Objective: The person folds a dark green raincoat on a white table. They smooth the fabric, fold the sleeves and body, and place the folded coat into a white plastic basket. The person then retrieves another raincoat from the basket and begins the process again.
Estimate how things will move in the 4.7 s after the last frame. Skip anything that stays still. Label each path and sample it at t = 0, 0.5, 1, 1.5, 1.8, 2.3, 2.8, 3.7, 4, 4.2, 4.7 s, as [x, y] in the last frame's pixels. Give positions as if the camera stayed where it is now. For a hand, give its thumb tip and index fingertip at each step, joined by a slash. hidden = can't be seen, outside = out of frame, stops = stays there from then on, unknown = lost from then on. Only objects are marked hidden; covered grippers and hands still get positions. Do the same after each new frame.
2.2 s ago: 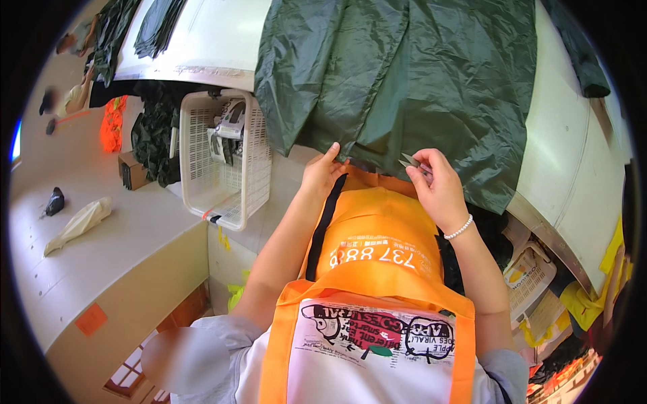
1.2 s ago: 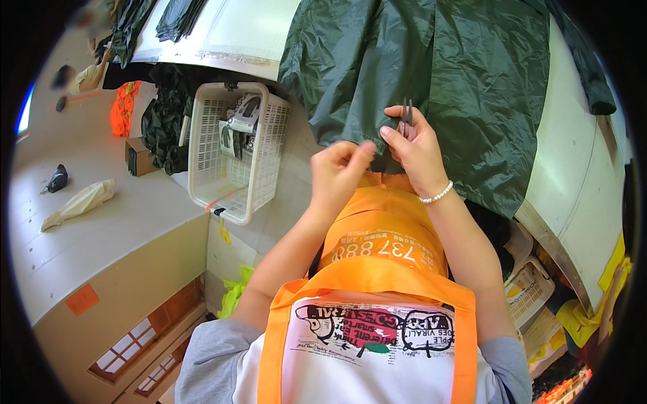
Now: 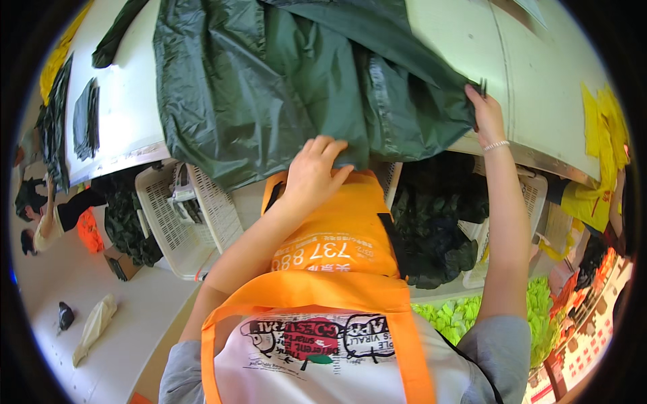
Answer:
dark green raincoat: [298, 76] [299, 66] [306, 32] [268, 36] [245, 19] [265, 112] [389, 258] [180, 67] [177, 56] [164, 64] [166, 70]
small thread snips: [482, 91] [439, 103] [520, 119] [512, 27] [512, 27] [512, 27] [512, 27] [512, 27] [512, 27] [512, 27] hidden
left hand: [347, 168]/[343, 149] [353, 75]/[347, 47] [324, 106]/[297, 71] [253, 134]/[247, 125] outside outside outside [131, 179]/[123, 178] [128, 117]/[108, 115] [99, 134]/[86, 136] [117, 109]/[106, 103]
right hand: [464, 89]/[461, 99] [424, 117]/[418, 105] [512, 126]/[501, 118] [479, 10]/[483, 9] [351, 32]/[346, 14] [404, 50]/[391, 50] [546, 343]/[558, 320] [167, 43]/[160, 23] [235, 42]/[231, 17] [237, 41]/[230, 17] outside

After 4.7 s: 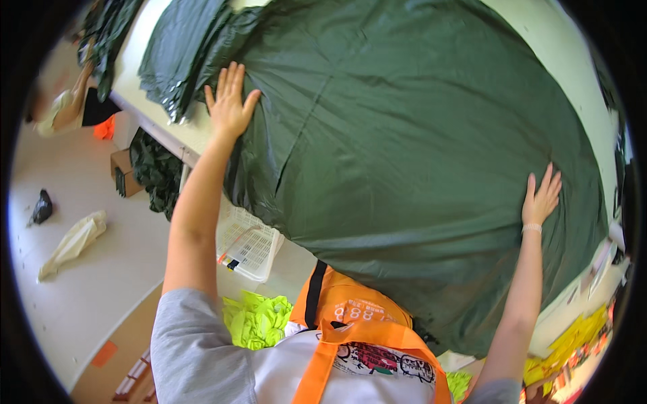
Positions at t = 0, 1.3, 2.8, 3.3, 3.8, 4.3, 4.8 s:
dark green raincoat: [399, 151] [510, 262] [480, 190] [450, 144] [409, 145] [427, 156] [471, 183]
left hand: [259, 90]/[241, 64] [400, 239]/[409, 213] [204, 40]/[227, 37] [237, 108]/[227, 106] [246, 109]/[234, 107] [247, 110]/[236, 107] [347, 158]/[378, 125]
right hand: [532, 176]/[552, 165] [534, 362]/[540, 356] [572, 279]/[576, 271] [488, 254]/[505, 234] [295, 266]/[302, 249] [464, 280]/[472, 281] [532, 268]/[537, 273]

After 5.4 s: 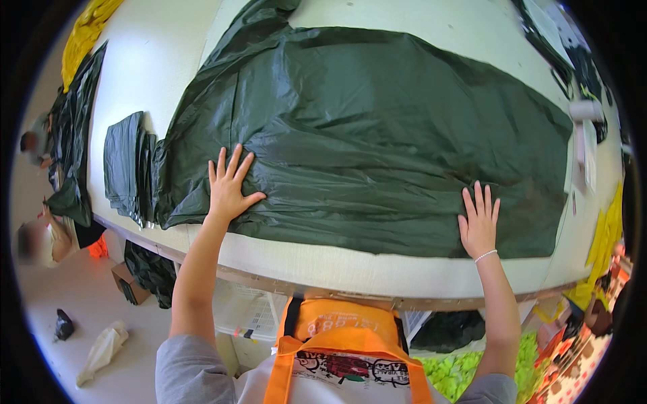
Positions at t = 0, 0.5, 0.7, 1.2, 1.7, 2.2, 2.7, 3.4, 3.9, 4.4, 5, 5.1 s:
dark green raincoat: [359, 146] [374, 138] [389, 139] [397, 195] [352, 224] [333, 230] [335, 240] [340, 244] [327, 228] [264, 225] [257, 234] [271, 249]
left hand: [267, 194]/[253, 154] [238, 63]/[217, 26] [232, 58]/[221, 45] [209, 205]/[193, 188] [234, 246]/[222, 233] [237, 257]/[226, 246] [316, 212]/[312, 185] [341, 205]/[329, 194] [275, 212]/[261, 200] [190, 253]/[176, 244] [188, 179]/[177, 156] [187, 177]/[178, 158]
right hand: [465, 217]/[468, 190] [513, 91]/[499, 70] [533, 113]/[529, 100] [521, 245]/[523, 217] [489, 232]/[494, 211] [408, 204]/[409, 191] [375, 172]/[384, 174] [376, 203]/[392, 195] [450, 225]/[449, 208] [281, 23]/[282, 14] [592, 300]/[588, 281] [577, 340]/[576, 321]

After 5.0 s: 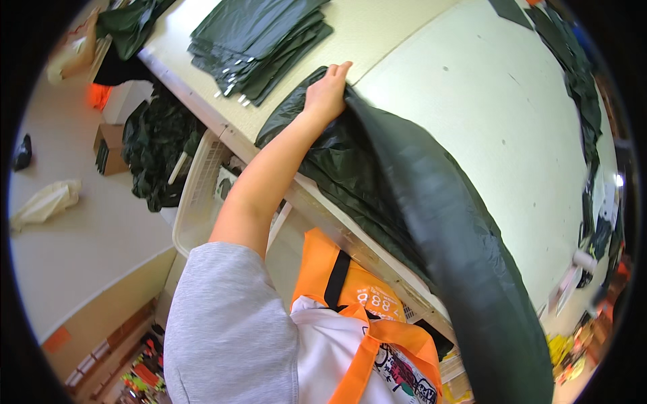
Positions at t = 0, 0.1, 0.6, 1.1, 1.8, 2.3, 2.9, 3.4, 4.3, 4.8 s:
dark green raincoat: [414, 202] [429, 223] [461, 259] [445, 239] [462, 269] [464, 257] [454, 247] [441, 228] [416, 182] [388, 165]
left hand: [341, 95]/[352, 67] [343, 92]/[353, 70] [335, 96]/[347, 88] [421, 194]/[429, 155] [444, 234]/[466, 201] [413, 154]/[400, 115] [450, 222]/[461, 187] [477, 270]/[489, 242] [471, 232]/[478, 218] [447, 229]/[462, 223]
right hand: [561, 347]/[559, 340] [546, 370]/[544, 363] outside [521, 296]/[511, 302] [474, 323]/[467, 328] [505, 318]/[513, 312] [500, 294]/[513, 286] [489, 319]/[479, 321] [388, 90]/[406, 60] [495, 196]/[491, 191]

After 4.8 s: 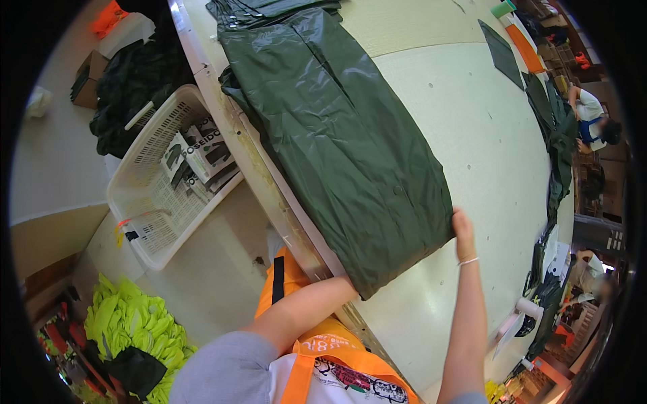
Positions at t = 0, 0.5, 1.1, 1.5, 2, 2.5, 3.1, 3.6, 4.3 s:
dark green raincoat: [344, 157] [352, 171] [358, 182] [361, 185] [337, 149] [322, 122] [314, 114] [327, 123] [331, 126]
left hand: [393, 236]/[408, 235] [343, 234]/[356, 234] [364, 278]/[366, 281] [292, 167]/[278, 155] [271, 94]/[270, 96] [263, 68]/[248, 52] [282, 49]/[273, 39] [266, 122]/[265, 138] [263, 91]/[257, 95]
right hand: [451, 209]/[446, 206] [439, 200]/[436, 216] [445, 224]/[445, 230] [442, 196]/[439, 190] [374, 91]/[372, 93] [343, 97]/[350, 85] [331, 82]/[340, 84] [354, 68]/[366, 80] [353, 62]/[351, 71]

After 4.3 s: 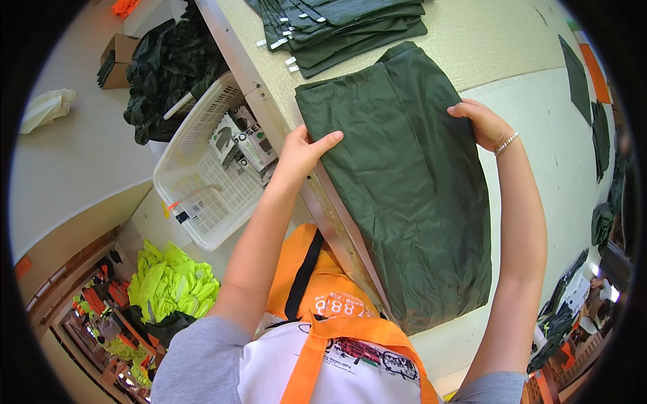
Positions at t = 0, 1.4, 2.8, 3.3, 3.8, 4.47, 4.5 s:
dark green raincoat: [409, 187] [424, 222] [404, 205] [411, 205] [422, 209] [414, 184] [417, 188]
left hand: [338, 133]/[328, 127] [340, 241]/[351, 235] [312, 164]/[316, 161] [323, 159]/[330, 159] [423, 185]/[439, 154] [423, 177]/[443, 147] [422, 174]/[442, 144]
right hand: [444, 112]/[437, 110] [501, 181]/[502, 175] [438, 118]/[437, 103] [462, 122]/[462, 132] [442, 99]/[440, 105] [479, 93]/[474, 87] [491, 112]/[487, 106]

